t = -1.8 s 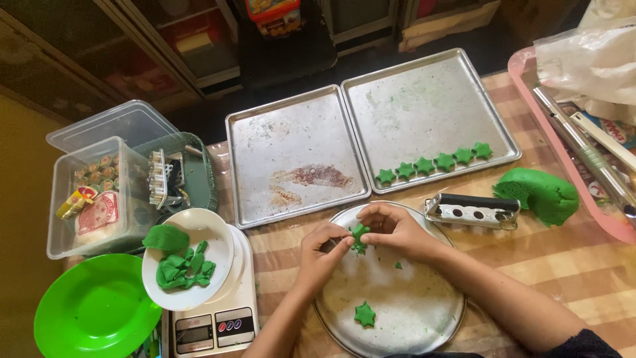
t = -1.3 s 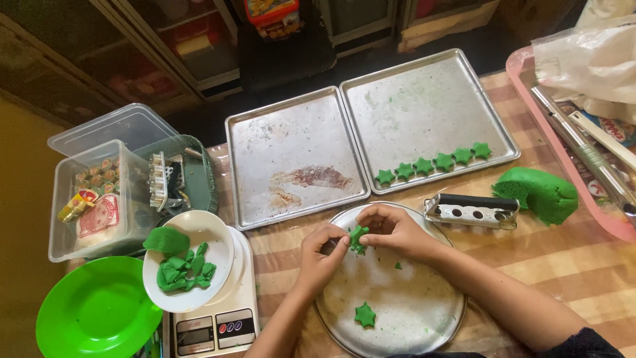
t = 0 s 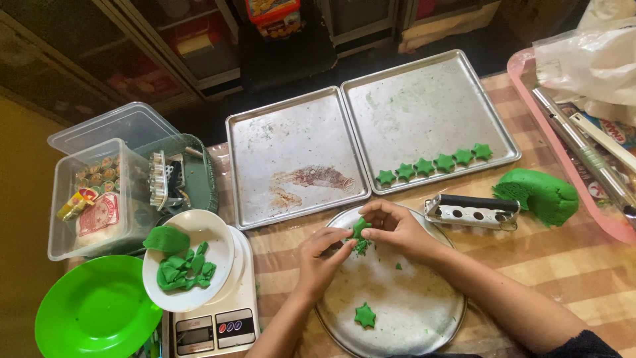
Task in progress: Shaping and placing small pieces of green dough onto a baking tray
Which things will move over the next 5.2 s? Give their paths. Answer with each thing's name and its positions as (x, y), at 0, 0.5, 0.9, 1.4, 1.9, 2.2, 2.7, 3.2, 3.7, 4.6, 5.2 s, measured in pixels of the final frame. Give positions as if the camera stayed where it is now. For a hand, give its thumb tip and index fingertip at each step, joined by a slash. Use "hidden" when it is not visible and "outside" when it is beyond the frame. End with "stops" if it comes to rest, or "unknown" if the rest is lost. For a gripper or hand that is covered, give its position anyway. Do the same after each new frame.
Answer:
left hand: (354, 242)/(352, 234) (352, 241)/(351, 235) (352, 240)/(350, 236) (352, 240)/(350, 236) (352, 241)/(352, 235) (355, 243)/(351, 238) (352, 241)/(354, 233) (353, 244)/(353, 235) (343, 233)/(342, 229) (345, 234)/(347, 227) (356, 244)/(354, 232)

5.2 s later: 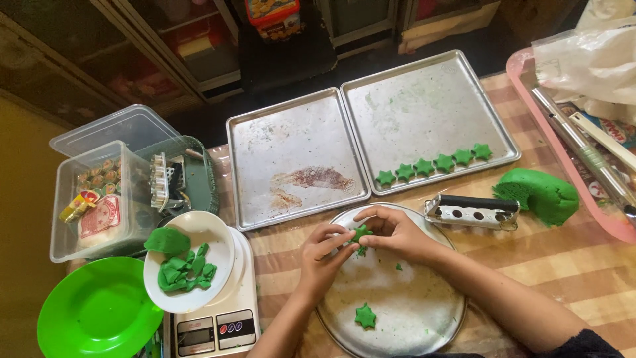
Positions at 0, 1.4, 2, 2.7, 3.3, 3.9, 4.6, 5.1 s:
green dough star: (362, 235) (362, 238) (362, 237) (358, 234) (353, 237) (351, 235) stops
left hand: (356, 244)/(354, 233) (356, 246)/(355, 237) (356, 245)/(356, 240) (355, 241)/(349, 228) (348, 236)/(338, 221) (347, 236)/(338, 222) (346, 236)/(340, 225) (341, 233)/(338, 225)

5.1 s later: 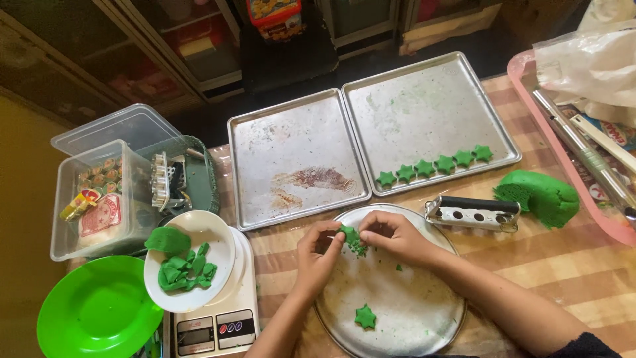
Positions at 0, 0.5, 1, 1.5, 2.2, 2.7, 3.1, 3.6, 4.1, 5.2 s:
left hand: (341, 233)/(339, 225) (342, 234)/(334, 220) (349, 241)/(339, 227) (351, 243)/(341, 229) (348, 241)/(340, 229) (349, 241)/(341, 226) (350, 242)/(343, 227) stops
right hand: (360, 235)/(358, 234) (357, 243)/(355, 230) (361, 245)/(359, 240) (363, 243)/(359, 243) (361, 244)/(360, 240) (360, 242)/(357, 238) (359, 244)/(356, 240) (360, 245)/(358, 245) (355, 250)/(355, 236) (357, 244)/(354, 236)

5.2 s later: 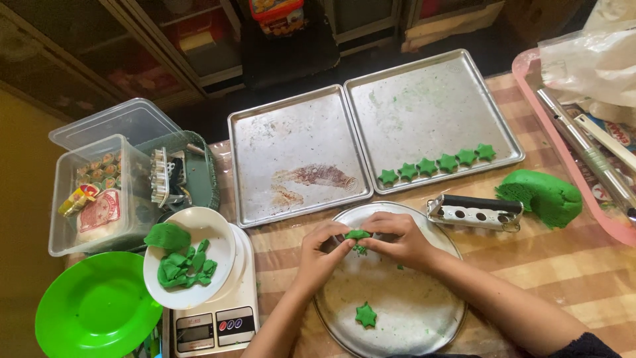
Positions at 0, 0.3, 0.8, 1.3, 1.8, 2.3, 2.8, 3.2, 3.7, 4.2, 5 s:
green dough star: (358, 235) (366, 224) (517, 142) (508, 144) stops
right hand: (359, 242)/(356, 234) (367, 231)/(361, 217) (514, 145)/(518, 138) (509, 154)/(515, 136) (511, 155)/(505, 134) (502, 157)/(513, 135) (502, 156)/(506, 140) (499, 157)/(508, 141) (505, 149)/(511, 140) (521, 142)/(521, 135) (524, 152)/(511, 145)

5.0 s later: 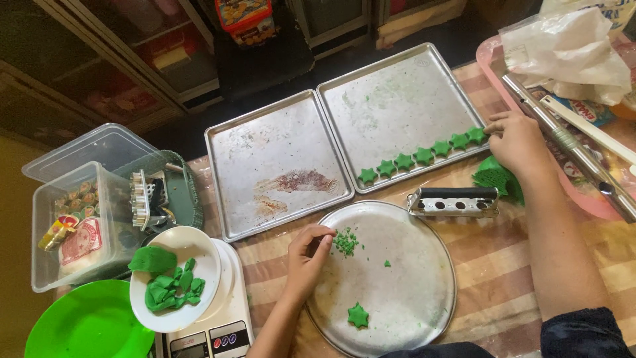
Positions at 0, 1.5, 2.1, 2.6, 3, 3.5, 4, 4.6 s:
left hand: (329, 237)/(335, 234) (318, 233)/(328, 230) (321, 234)/(330, 231) (317, 234)/(331, 231) (337, 242)/(337, 233) (341, 245)/(337, 236) stops
right hand: (496, 137)/(484, 132) (367, 354)/(333, 329) (350, 324)/(355, 326) (345, 289)/(326, 289) (342, 247)/(333, 243) (345, 239)/(340, 231) (345, 240)/(344, 239) (344, 244)/(343, 244)

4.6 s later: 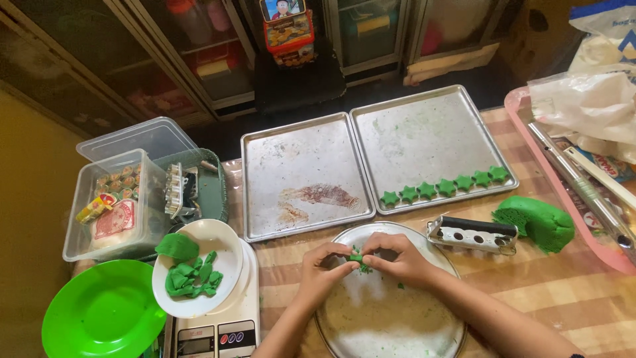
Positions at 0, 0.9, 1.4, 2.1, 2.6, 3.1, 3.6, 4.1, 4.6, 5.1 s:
left hand: (358, 264)/(351, 252) (356, 258)/(351, 247) (355, 258)/(350, 247) (354, 256)/(349, 246) (353, 258)/(349, 248) (352, 254)/(345, 242) (349, 251)/(341, 238) stops
right hand: (365, 258)/(362, 259) (366, 253)/(365, 255) (364, 254)/(360, 255) (364, 252)/(363, 256) (366, 253)/(360, 251) (364, 247)/(361, 249) (362, 252)/(358, 245) (360, 256)/(357, 247) stops

